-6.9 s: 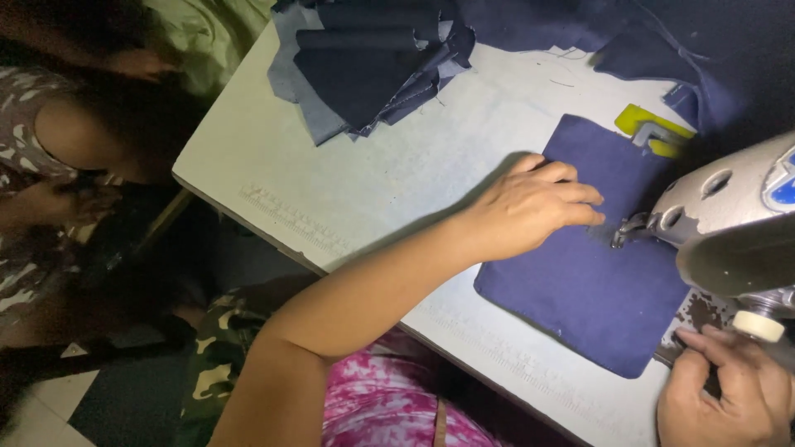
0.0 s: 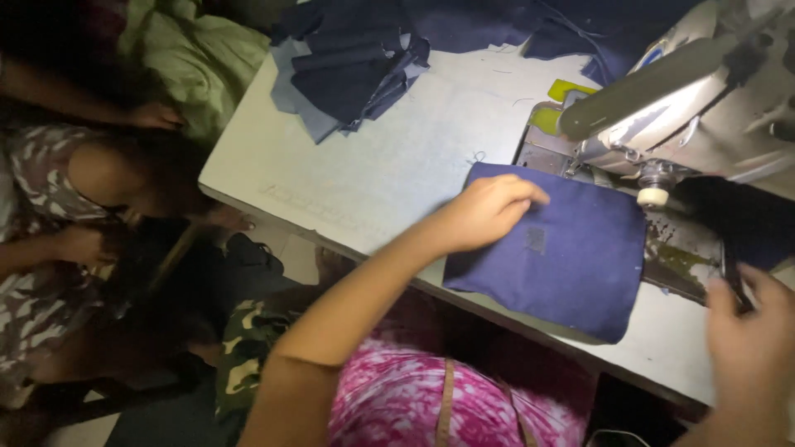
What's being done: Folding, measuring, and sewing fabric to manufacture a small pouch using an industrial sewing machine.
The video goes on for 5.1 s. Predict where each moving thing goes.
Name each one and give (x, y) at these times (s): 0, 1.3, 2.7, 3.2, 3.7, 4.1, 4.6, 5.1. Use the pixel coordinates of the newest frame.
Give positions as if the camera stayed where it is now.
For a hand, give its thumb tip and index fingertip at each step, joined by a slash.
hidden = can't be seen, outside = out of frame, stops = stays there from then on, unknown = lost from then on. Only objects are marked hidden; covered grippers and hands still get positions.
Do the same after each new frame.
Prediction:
navy fabric pouch body with velcro patch: (547, 251) (540, 245) (518, 244) (490, 251) (468, 255) stops
navy fabric flap with black tab: (745, 223) (745, 223) (745, 223) (745, 223) (711, 283) (555, 264) (476, 216) (476, 189)
large dark metal scissors: (735, 283) (595, 271) (661, 249) (667, 315) stops
left hand: (524, 201)/(546, 202) (550, 173)/(562, 217) (502, 212)/(513, 186) (503, 286)/(522, 276) (556, 340)/(587, 346) (480, 250)/(479, 204) (420, 227)/(431, 189) (431, 270)/(436, 267)
right hand: (718, 283)/(739, 268) (555, 258)/(585, 262) (650, 241)/(664, 248) (769, 257)/outside (708, 322)/(678, 370) (578, 349)/(582, 335) (553, 258)/(539, 226) (494, 227)/(479, 209)

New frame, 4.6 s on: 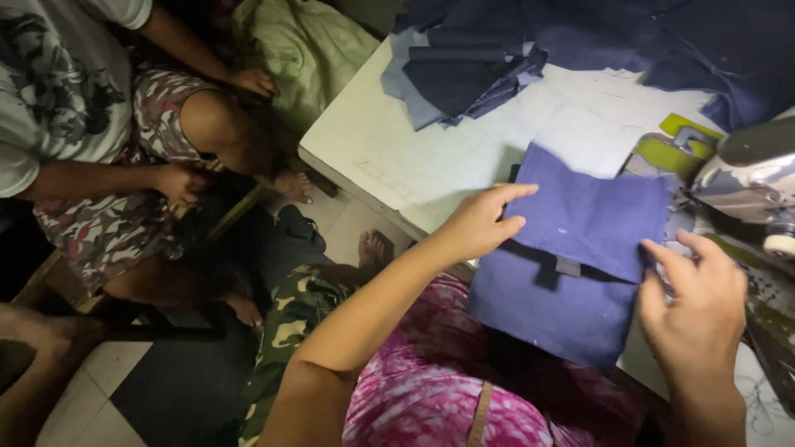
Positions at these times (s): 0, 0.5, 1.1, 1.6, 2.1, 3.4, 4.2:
navy fabric pouch body with velcro patch: (553, 292) (553, 292) (559, 261) (557, 263) (549, 279) (559, 294) (558, 302)
navy fabric flap with black tab: (590, 217) (587, 196) (585, 192) (579, 196) (575, 204) (586, 225) (571, 232)
left hand: (521, 220)/(537, 186) (528, 262)/(530, 261) (540, 295)/(552, 268) (538, 294)/(552, 270) (536, 294)/(549, 273) (535, 195)/(531, 152) (554, 155)/(535, 140)
right hand: (655, 278)/(648, 243) (589, 237)/(578, 216) (584, 221)/(581, 220) (577, 233)/(577, 223) (566, 262)/(552, 242) (631, 259)/(639, 227) (624, 255)/(634, 216)

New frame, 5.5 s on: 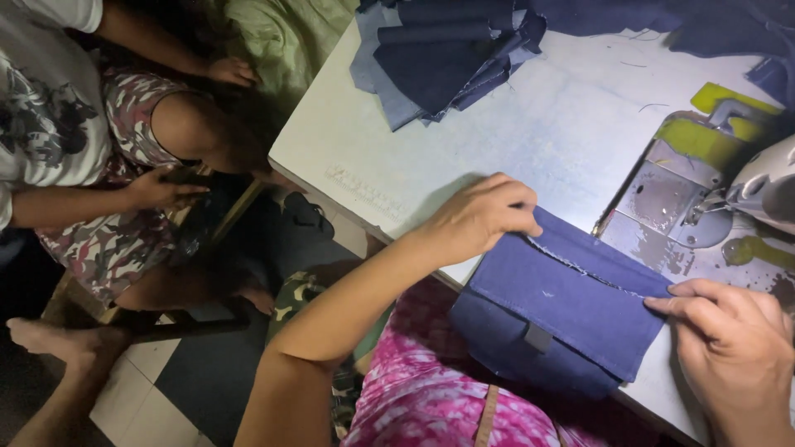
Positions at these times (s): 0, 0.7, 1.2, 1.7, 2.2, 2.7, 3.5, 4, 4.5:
navy fabric pouch body with velcro patch: (534, 341) (529, 347) (553, 339) (551, 337) (543, 342) stops
navy fabric flap with black tab: (569, 304) (584, 301) (563, 269) (560, 267) (557, 267) (556, 276) (571, 272) (573, 281) (567, 273)
left hand: (515, 223)/(536, 231) (579, 225)/(555, 247) (591, 290)/(611, 240) (593, 293)/(611, 235) (493, 218)/(509, 198) (486, 211)/(493, 183) (510, 214)/(515, 156) (489, 294)/(493, 284) (467, 272)/(511, 268)
right hand: (678, 305)/(652, 300) (664, 303)/(692, 267) (631, 288)/(661, 276) (642, 289)/(644, 258) (634, 295)/(636, 248) (653, 264)/(668, 254) (709, 276)/(707, 250) (635, 340)/(639, 328) (722, 377)/(721, 348)

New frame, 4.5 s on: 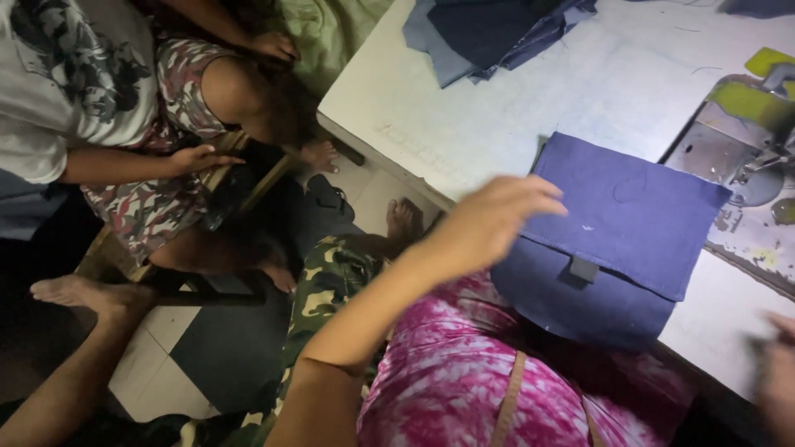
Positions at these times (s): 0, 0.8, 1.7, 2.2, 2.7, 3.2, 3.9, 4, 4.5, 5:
navy fabric pouch body with velcro patch: (584, 288) (585, 244) (586, 253) (581, 251) (583, 243) (581, 247) (575, 242) stops
navy fabric flap with black tab: (621, 214) (613, 158) (606, 169) (601, 172) (603, 164) (607, 164) (594, 161) stops
thin metal hand tool: hidden (704, 244) (709, 265) (708, 261) (706, 256) (718, 259) hidden hidden hidden hidden
left hand: (517, 215)/(562, 212) (541, 189)/(593, 169) (560, 196)/(584, 184) (560, 197)/(583, 193) (555, 193)/(582, 188) (555, 195)/(581, 192) (242, 260)/(199, 262) (182, 304)/(167, 295) (176, 403)/(165, 407) (233, 369)/(226, 378)
right hand: (764, 342)/(764, 313) (742, 265)/(727, 250) (749, 290)/(732, 267) (740, 283)/(728, 264) (747, 282)/(729, 261) (767, 246)/(741, 235) outside outside outside outside

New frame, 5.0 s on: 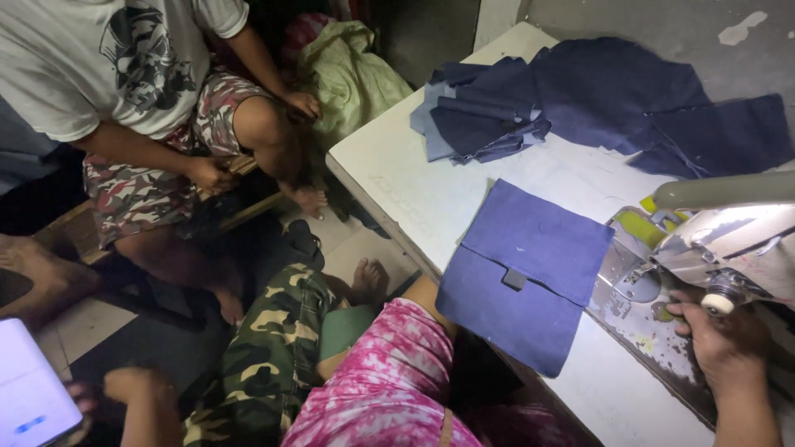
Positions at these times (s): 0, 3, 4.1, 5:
smartphone with lit screen: (27, 387) (313, 237) (379, 203) (382, 198)
left hand: (153, 376)/(140, 385) (256, 175)/(285, 185) (331, 143)/(359, 151) (335, 138)/(366, 142)
right hand: (681, 301)/(682, 300) (469, 288)/(457, 261) (415, 273)/(409, 220) (416, 268)/(409, 213)

